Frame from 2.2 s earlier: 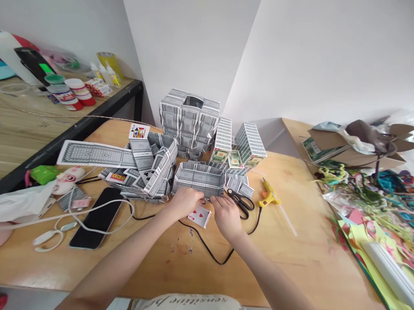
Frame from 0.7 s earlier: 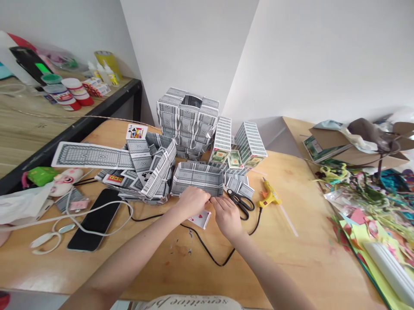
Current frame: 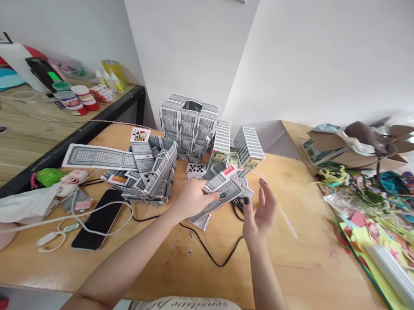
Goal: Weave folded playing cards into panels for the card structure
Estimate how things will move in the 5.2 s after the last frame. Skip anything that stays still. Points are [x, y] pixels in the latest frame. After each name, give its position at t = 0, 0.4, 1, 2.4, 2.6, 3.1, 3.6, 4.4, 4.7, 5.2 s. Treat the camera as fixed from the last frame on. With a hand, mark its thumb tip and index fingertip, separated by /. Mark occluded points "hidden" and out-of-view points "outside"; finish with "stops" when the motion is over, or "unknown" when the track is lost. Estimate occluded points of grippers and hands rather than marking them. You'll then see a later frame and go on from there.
woven playing-card tray: [217, 193] [216, 213] [214, 219] [216, 221] [215, 221] [214, 223] stops
left hand: [219, 194]/[218, 194] [219, 193]/[220, 184] [203, 181]/[197, 196] [206, 177]/[198, 193] [206, 177]/[197, 193] [205, 177]/[198, 195] [207, 178]/[199, 198] [208, 179]/[200, 199] [211, 186]/[197, 199] [206, 187]/[193, 201]
right hand: [247, 201]/[264, 185] [229, 195]/[237, 177] [226, 193]/[225, 182] [224, 193]/[224, 185] [222, 194]/[223, 185] [220, 194]/[222, 186] [224, 193]/[224, 186] stops

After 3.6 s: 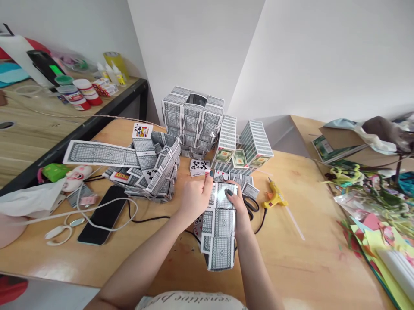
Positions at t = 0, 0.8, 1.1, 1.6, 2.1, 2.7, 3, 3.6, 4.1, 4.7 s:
woven playing-card tray: [219, 226] [220, 227] [221, 227] [220, 227] [220, 226] [223, 228] [224, 231] [222, 228] [224, 230] [222, 211]
left hand: [212, 177]/[204, 198] [213, 178]/[204, 199] [217, 185]/[201, 198] [211, 186]/[197, 200] [211, 184]/[198, 200] [212, 182]/[201, 199] [211, 181]/[200, 199] [213, 182]/[201, 198] [213, 178]/[204, 197] [227, 207]/[225, 203]
right hand: [230, 193]/[230, 185] [229, 195]/[230, 186] [230, 194]/[229, 186] [229, 194]/[229, 186] [229, 195]/[230, 185] [231, 195]/[231, 187] [229, 196]/[229, 187] [227, 195]/[228, 187] [229, 193]/[226, 186] [238, 188]/[238, 183]

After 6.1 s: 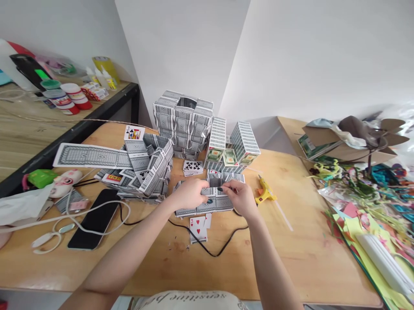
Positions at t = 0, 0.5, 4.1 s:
woven playing-card tray: [207, 198] [201, 191] [222, 179]
left hand: [207, 199]/[206, 198] [198, 212]/[196, 213] [225, 212]/[222, 218]
right hand: [223, 188]/[220, 191] [215, 215]/[214, 216] [237, 190]/[233, 185]

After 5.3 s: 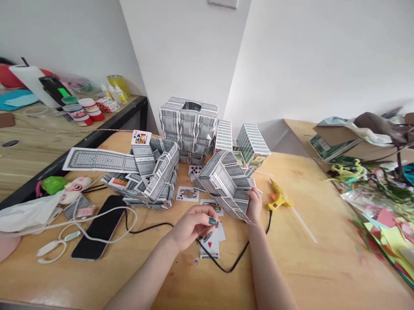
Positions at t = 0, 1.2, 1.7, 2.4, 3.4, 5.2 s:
woven playing-card tray: [226, 183] [210, 208] [211, 209] [210, 209] [208, 222] [209, 222]
woven card strip with face-up end cards: [144, 160] [144, 160] [144, 160] [144, 160] [144, 160] [101, 162]
left hand: [212, 221]/[214, 222] [193, 99]/[198, 97] [158, 167]/[163, 163] [160, 147]/[154, 140] [171, 171]/[174, 163] [159, 157]/[166, 145]
right hand: [247, 193]/[247, 186] [234, 196]/[232, 190] [235, 197]/[232, 190] [235, 198]/[232, 190] [233, 202]/[228, 196] [233, 201]/[228, 195]

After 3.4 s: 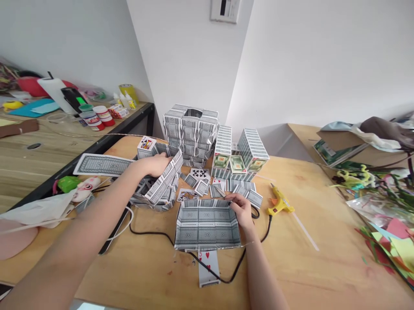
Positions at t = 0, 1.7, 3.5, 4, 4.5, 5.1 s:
woven card strip with face-up end cards: [146, 152] [110, 165] [154, 151] [154, 164] [159, 164] [153, 169]
left hand: [173, 174]/[176, 167] [162, 160]/[169, 150] [153, 154]/[152, 152] [146, 184]/[155, 175] [157, 174]/[161, 171] [142, 179]/[150, 180]
right hand: [232, 205]/[227, 200] [231, 204]/[227, 199] [231, 195]/[229, 191] stops

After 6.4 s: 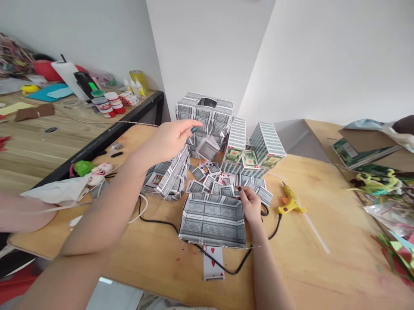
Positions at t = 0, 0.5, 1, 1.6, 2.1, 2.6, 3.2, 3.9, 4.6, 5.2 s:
woven playing-card tray: [213, 220] [215, 220] [213, 214] [213, 216] [219, 220] [218, 221] [219, 222] [218, 223] [218, 224] [219, 227]
small folded playing card: [227, 190] [228, 188] [241, 177] [255, 191] [247, 185] [245, 176] [239, 184] [241, 186] hidden hidden
left hand: [186, 129]/[195, 126] [199, 210]/[208, 193] [197, 191]/[204, 188] [189, 214]/[197, 192] [212, 211]/[217, 211] [234, 187]/[237, 185] [234, 188]/[238, 189] [237, 191]/[241, 191] [237, 191]/[243, 191] [236, 186]/[242, 186]
right hand: [240, 190]/[237, 189] [240, 191]/[238, 188] [251, 192]/[250, 185] [261, 191]/[266, 188] [254, 189]/[253, 184] [255, 190]/[254, 182] [241, 188]/[240, 180] [242, 188]/[237, 181] [245, 189]/[237, 183] [244, 189]/[244, 182]

